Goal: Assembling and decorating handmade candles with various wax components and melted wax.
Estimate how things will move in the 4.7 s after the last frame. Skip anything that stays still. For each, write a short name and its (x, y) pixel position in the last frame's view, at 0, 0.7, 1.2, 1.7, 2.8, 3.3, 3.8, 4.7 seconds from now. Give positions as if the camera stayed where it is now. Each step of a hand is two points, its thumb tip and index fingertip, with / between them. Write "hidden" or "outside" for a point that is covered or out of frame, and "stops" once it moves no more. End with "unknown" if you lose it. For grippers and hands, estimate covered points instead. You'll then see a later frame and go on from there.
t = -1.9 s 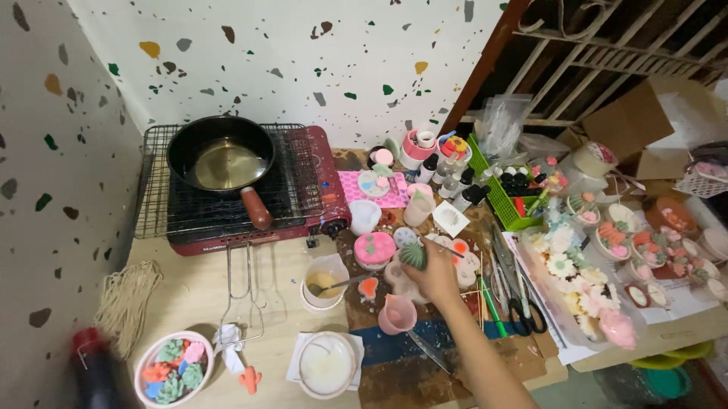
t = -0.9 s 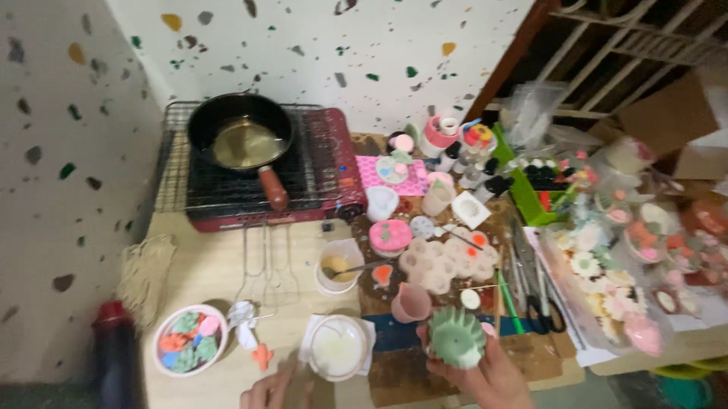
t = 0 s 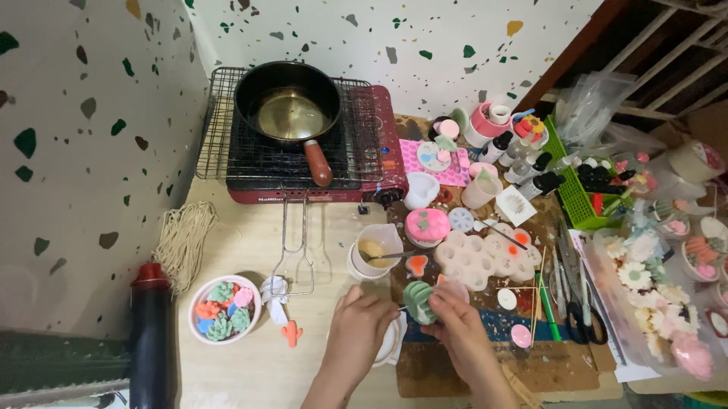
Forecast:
large green ribbed wax cactus: (419, 302) (411, 303) (398, 304) (389, 308) (395, 330) (383, 329) (380, 326) (379, 332)
left hand: (395, 314)/(395, 311) (397, 316)/(397, 315) (380, 316)/(381, 313) (371, 321)/(369, 313) (387, 318)/(386, 311) (370, 310)/(373, 302) (367, 309)/(374, 297) (382, 320)/(384, 303)
right hand: (438, 300)/(425, 293) (418, 310)/(414, 291) (394, 317)/(407, 287) (383, 325)/(398, 291) (375, 339)/(394, 297) (366, 342)/(384, 305) (362, 338)/(382, 303) (362, 339)/(382, 311)

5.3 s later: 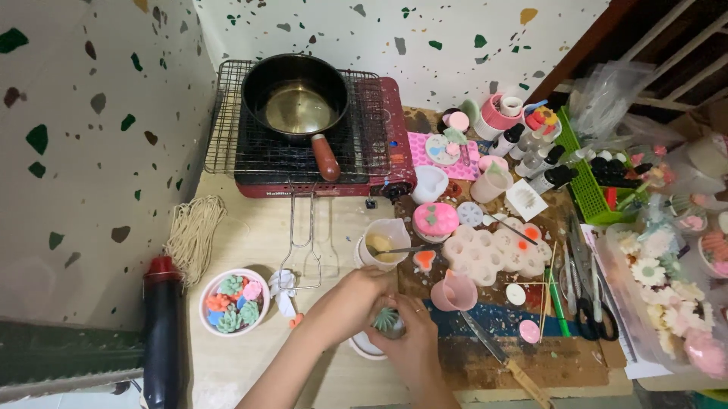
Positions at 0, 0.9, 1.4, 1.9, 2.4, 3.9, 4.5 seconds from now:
small orange branched wax cactus: (296, 320) (296, 320) hidden hidden hidden (319, 331) (336, 320)
left hand: (386, 305)/(394, 293) (384, 287)/(380, 284) (388, 279)/(378, 277) (384, 275)/(377, 271) (384, 275)/(373, 273) (326, 329)/(319, 313) (336, 323)/(335, 311)
right hand: (370, 327)/(388, 299) (380, 323)/(386, 294) (381, 322)/(384, 292) (375, 334)/(384, 292) (373, 335)/(382, 292) (423, 398)/(422, 382) (361, 334)/(365, 328)

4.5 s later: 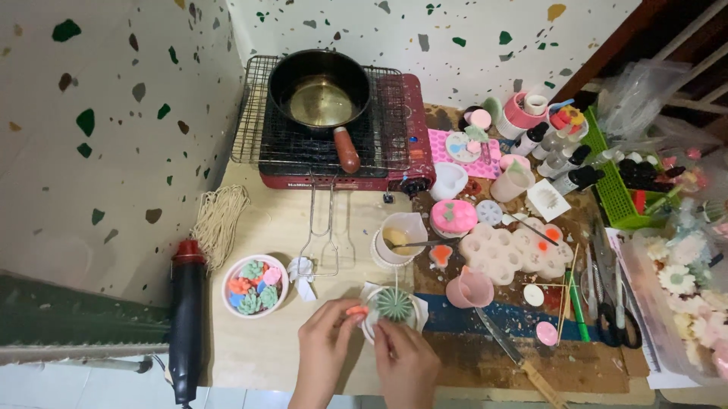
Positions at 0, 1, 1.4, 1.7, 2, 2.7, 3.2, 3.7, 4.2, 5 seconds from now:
small orange branched wax cactus: (356, 311) (369, 320) (368, 316) (373, 316) (375, 316) hidden hidden (383, 321) stops
left hand: (355, 316)/(354, 304) (368, 324)/(369, 316) (363, 319)/(366, 311) (370, 319)/(370, 312) (374, 319)/(373, 313) (370, 331)/(376, 317) (366, 336)/(376, 319) (370, 327)/(376, 321) stops
right hand: (378, 328)/(382, 322) (399, 333)/(409, 312) (390, 324)/(404, 288) stops

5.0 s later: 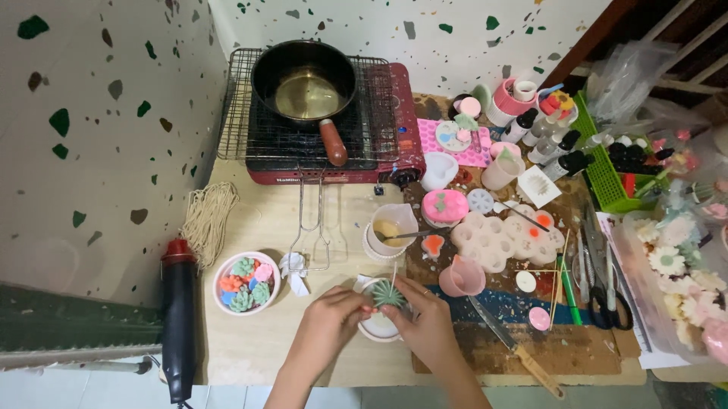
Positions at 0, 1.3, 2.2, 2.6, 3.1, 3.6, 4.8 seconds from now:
orange wax succulent: (230, 284) (230, 284) (230, 284) (230, 285) (226, 294) (374, 359) (306, 318)
left hand: (362, 316)/(366, 305) (335, 372)/(328, 365) (226, 322)/(215, 303) (238, 295)/(227, 281) (232, 294)/(217, 281) (384, 365)/(360, 320) (256, 315)/(230, 287)

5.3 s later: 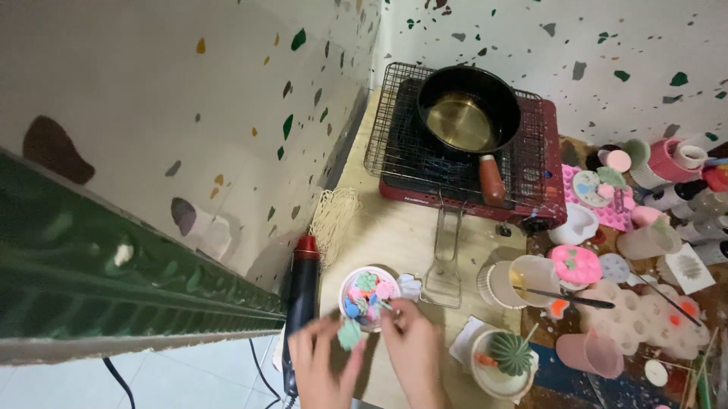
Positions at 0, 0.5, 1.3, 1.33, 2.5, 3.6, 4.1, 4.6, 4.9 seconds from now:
mint green wax succulent: (349, 334) (371, 359) stops
pale green wax succulent: (366, 281) (366, 281) (343, 336) (344, 349) hidden hidden (355, 348) stops
gray-green wax succulent: hidden hidden (381, 305) (381, 306) hidden hidden hidden hidden (423, 351)
pink wax flower: hidden hidden hidden hidden hidden hidden hidden (400, 368) (433, 402)
left hand: (363, 345)/(342, 325) (366, 343)/(350, 320) (348, 347)/(328, 331) (348, 359)/(328, 342) (355, 320)/(336, 289) (354, 323)/(340, 291) (353, 327)/(339, 290) (379, 360)/(386, 342) (415, 401)/(413, 377)

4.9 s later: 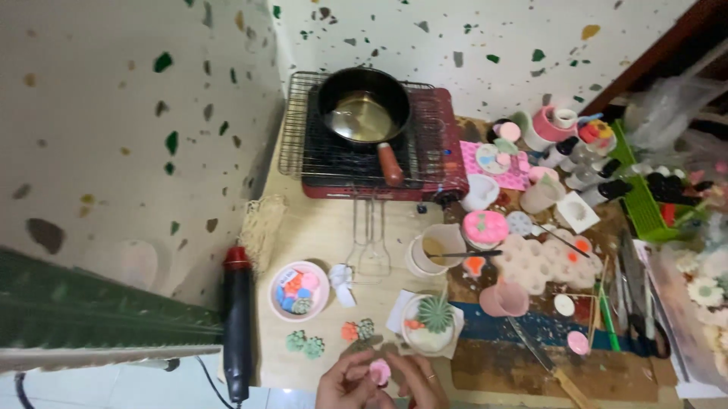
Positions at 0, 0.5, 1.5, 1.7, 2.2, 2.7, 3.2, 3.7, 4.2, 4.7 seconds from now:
pink wax flower: (380, 370) (439, 339) (436, 335) (437, 336) (433, 341) stops
small gray-green wax rosette: (300, 306) (300, 306) (300, 306) (300, 306) (300, 306) (300, 306) (300, 306) (302, 301) (397, 366) hidden
left hand: (374, 376)/(371, 355) (394, 371)/(394, 360) (382, 380)/(382, 374) (378, 379)/(379, 375) (356, 376)/(359, 370) (283, 300)/(286, 282) (282, 298)/(282, 283) (280, 305)/(275, 292) (309, 354)/(287, 333) (304, 359)/(290, 340)
right hand: (388, 388)/(391, 352) (427, 351)/(444, 336) (423, 348)/(443, 338) (425, 345)/(443, 337) (427, 351)/(447, 343) (332, 323)/(330, 308) (297, 308)/(322, 298) (297, 309)/(317, 303) (390, 370)/(401, 374) (367, 342)/(373, 316)

